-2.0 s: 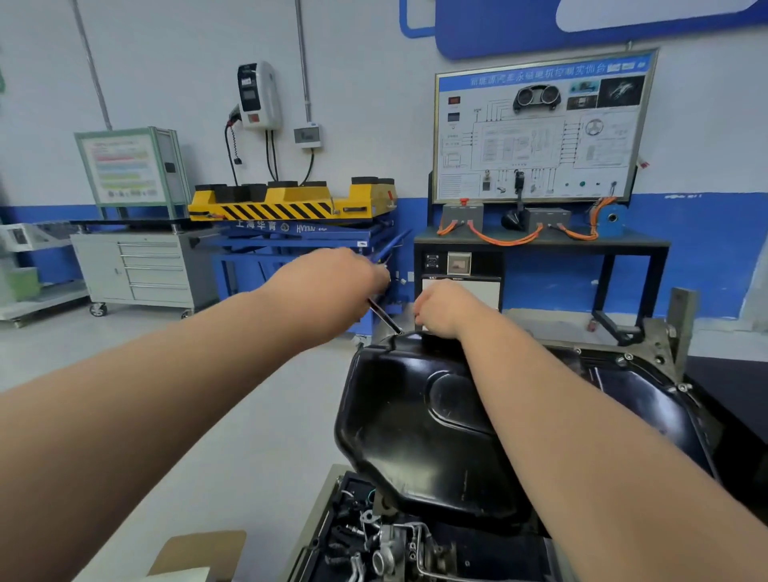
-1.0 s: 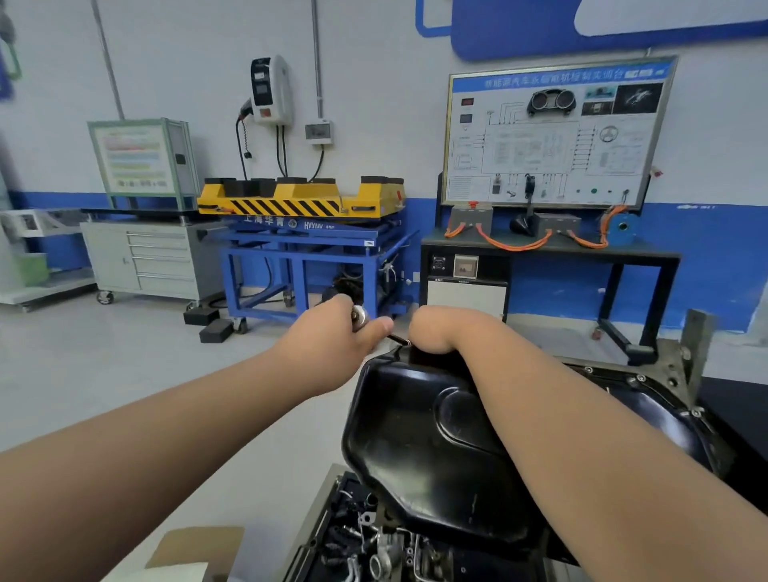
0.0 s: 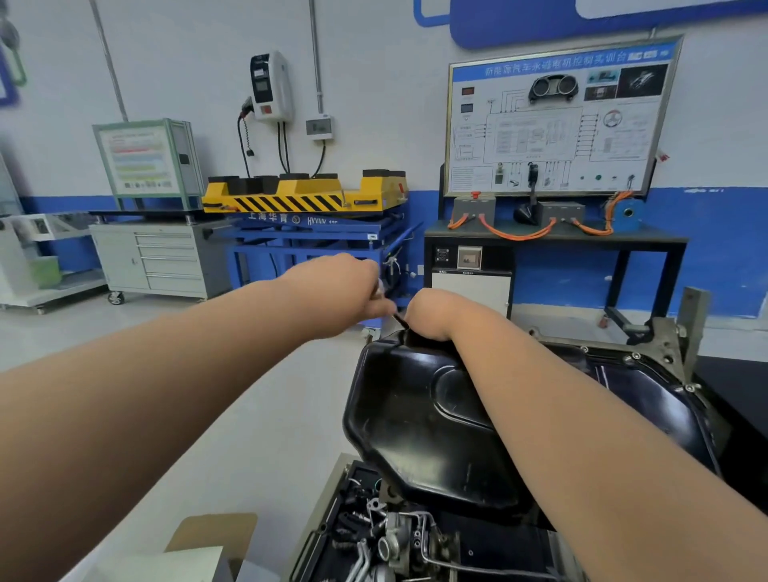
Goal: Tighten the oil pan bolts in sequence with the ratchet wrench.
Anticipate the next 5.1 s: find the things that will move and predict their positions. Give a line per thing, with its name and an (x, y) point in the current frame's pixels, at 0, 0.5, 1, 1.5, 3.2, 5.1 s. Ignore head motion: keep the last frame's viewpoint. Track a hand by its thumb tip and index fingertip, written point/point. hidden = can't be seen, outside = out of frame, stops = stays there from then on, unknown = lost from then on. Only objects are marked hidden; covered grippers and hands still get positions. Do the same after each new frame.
ratchet wrench with red handle and extension bar: (379, 289) (324, 327) (372, 303) (358, 355) (377, 292) (384, 297)
left hand: (398, 298)/(363, 295) (386, 295)/(356, 278) (357, 293)/(368, 281) (384, 301)/(356, 313) (373, 292)/(380, 277) (373, 284)/(380, 265)
right hand: (414, 317)/(418, 330) (384, 315)/(394, 333) (383, 329)/(393, 336) (382, 331)/(393, 338) (386, 330)/(398, 340) (413, 312)/(408, 312)

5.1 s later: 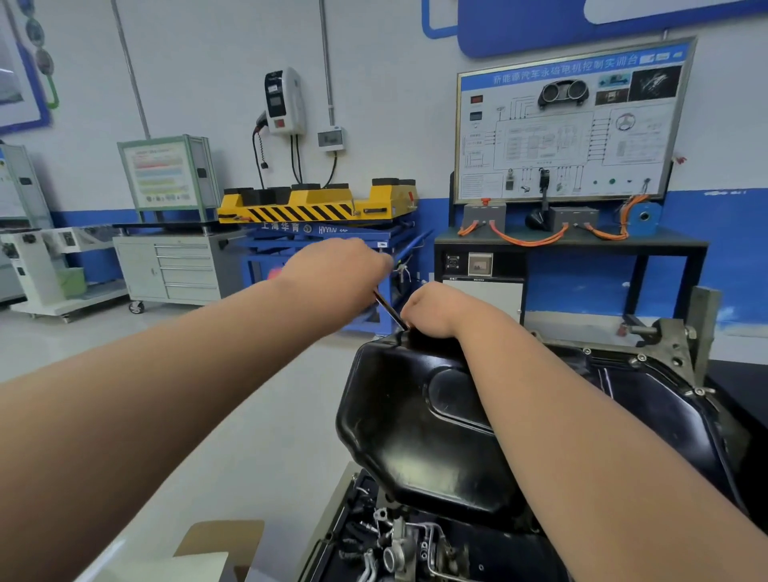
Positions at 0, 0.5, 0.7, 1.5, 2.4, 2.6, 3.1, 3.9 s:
ratchet wrench with red handle and extension bar: (380, 299) (340, 352) (349, 343) (404, 322) (425, 321) (394, 255) (385, 271) (370, 295)
left hand: (367, 285)/(375, 266) (373, 289)/(365, 281) (366, 281)/(376, 262) (372, 259)/(379, 280) (378, 310)/(380, 326) (387, 310)/(381, 330) (384, 320)/(385, 331) (388, 316)/(386, 335)
right hand: (411, 314)/(407, 314) (414, 315)/(412, 330) (414, 317)/(416, 334) (354, 274)/(378, 278) (378, 273)/(388, 275) (376, 257)/(384, 272) (384, 278)/(381, 284) (390, 276)/(388, 283)

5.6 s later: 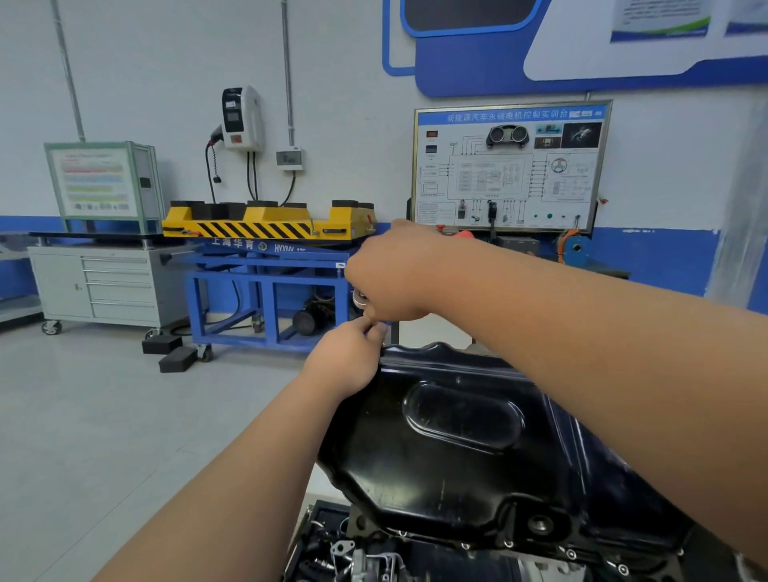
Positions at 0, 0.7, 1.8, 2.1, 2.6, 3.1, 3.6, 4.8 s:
ratchet wrench with red handle and extension bar: (362, 299) (406, 226) (402, 272) (403, 274) (412, 291) (402, 292) (397, 283) (413, 280)
left hand: (379, 320)/(380, 340) (378, 326)/(387, 334) (407, 325)/(403, 340) (421, 321)/(407, 330) (422, 310)/(413, 333) (420, 312)/(413, 331) (417, 312)/(411, 331) (417, 311)/(417, 326)
right hand: (369, 290)/(383, 286) (397, 232)/(418, 228) (395, 264)/(417, 258) (402, 283)/(426, 288) (428, 260)/(429, 266) (417, 270)/(423, 271) (407, 266)/(420, 268) (419, 255)/(426, 259)

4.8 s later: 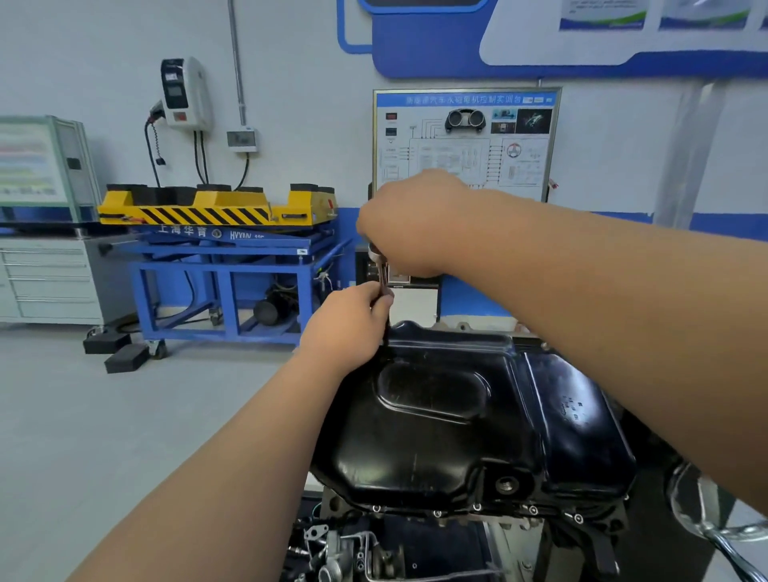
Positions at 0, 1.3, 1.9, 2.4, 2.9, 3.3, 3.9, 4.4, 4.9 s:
ratchet wrench with red handle and extension bar: (379, 258) (377, 258) (428, 300) (388, 319) (360, 306) (380, 264) (374, 319) (389, 328) (415, 332)
left hand: (384, 290)/(385, 306) (388, 291)/(384, 299) (401, 292)/(389, 299) (403, 293)/(389, 301) (394, 288)/(393, 301) (391, 293)/(382, 318) (396, 296)/(386, 315) (396, 293)/(389, 312) (385, 302)/(384, 316)
right hand: (385, 231)/(392, 235) (380, 233)/(392, 228) (364, 256)/(402, 243) (359, 251)/(404, 246) (356, 253)/(408, 253) (390, 249)/(406, 253) (375, 256)/(415, 260) (367, 266)/(411, 263) (365, 274)/(407, 267)

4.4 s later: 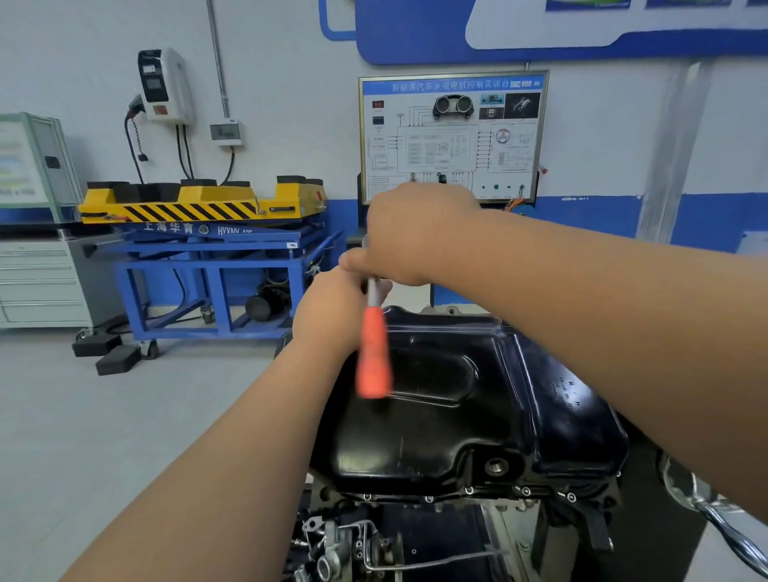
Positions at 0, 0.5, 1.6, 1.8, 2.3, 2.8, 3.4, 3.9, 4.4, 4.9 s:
ratchet wrench with red handle and extension bar: (373, 312) (400, 315) (365, 253) (400, 315) (364, 320) (371, 310) (373, 250) (373, 249) (365, 257) (364, 257)
left hand: (380, 277)/(373, 296) (370, 287)/(368, 302) (376, 273)/(370, 300) (355, 285)/(359, 300) (372, 287)/(367, 300) (371, 286)/(369, 299) (381, 280)/(383, 298) (381, 286)/(387, 289) (382, 285)/(374, 300) (380, 287)/(364, 311)
right hand: (347, 247)/(392, 243) (344, 256)/(387, 247) (384, 232)/(392, 233) (356, 242)/(386, 244) (353, 248)/(392, 246) (356, 242)/(393, 244) (380, 230)/(392, 233) (381, 230)/(390, 231) (367, 246)/(386, 241) (366, 248)/(389, 243)

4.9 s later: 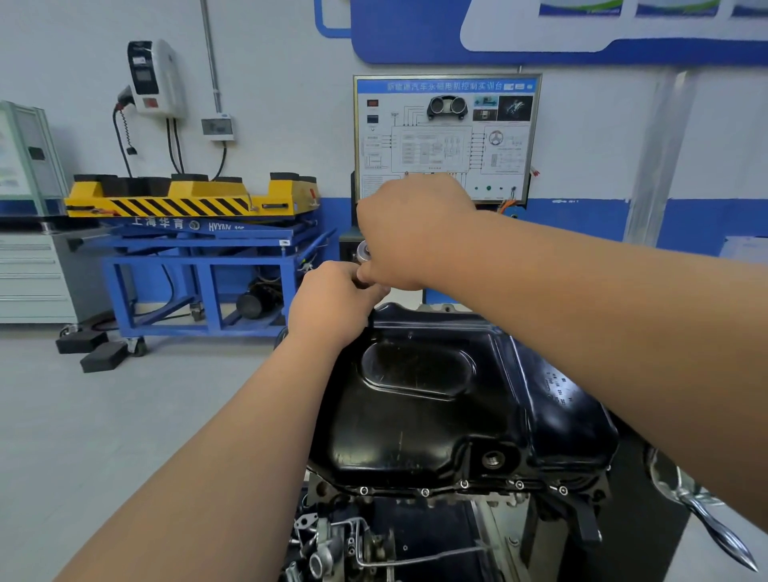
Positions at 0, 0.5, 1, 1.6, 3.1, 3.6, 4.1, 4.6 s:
ratchet wrench with red handle and extension bar: (365, 253) (362, 252) (403, 184) (420, 211) (459, 307) (418, 314) (409, 318) (408, 311)
left hand: (379, 284)/(363, 307) (358, 289)/(351, 304) (423, 228)/(412, 240) (429, 255)/(417, 261) (426, 281)/(439, 283) (398, 284)/(396, 299) (408, 284)/(398, 302) (404, 290)/(401, 303)
right hand: (367, 244)/(390, 239) (353, 249)/(378, 245) (401, 175)/(440, 166) (414, 202)/(453, 196) (405, 236)/(455, 227) (387, 240)/(439, 230) (389, 241)/(447, 232) (396, 238)/(451, 232)

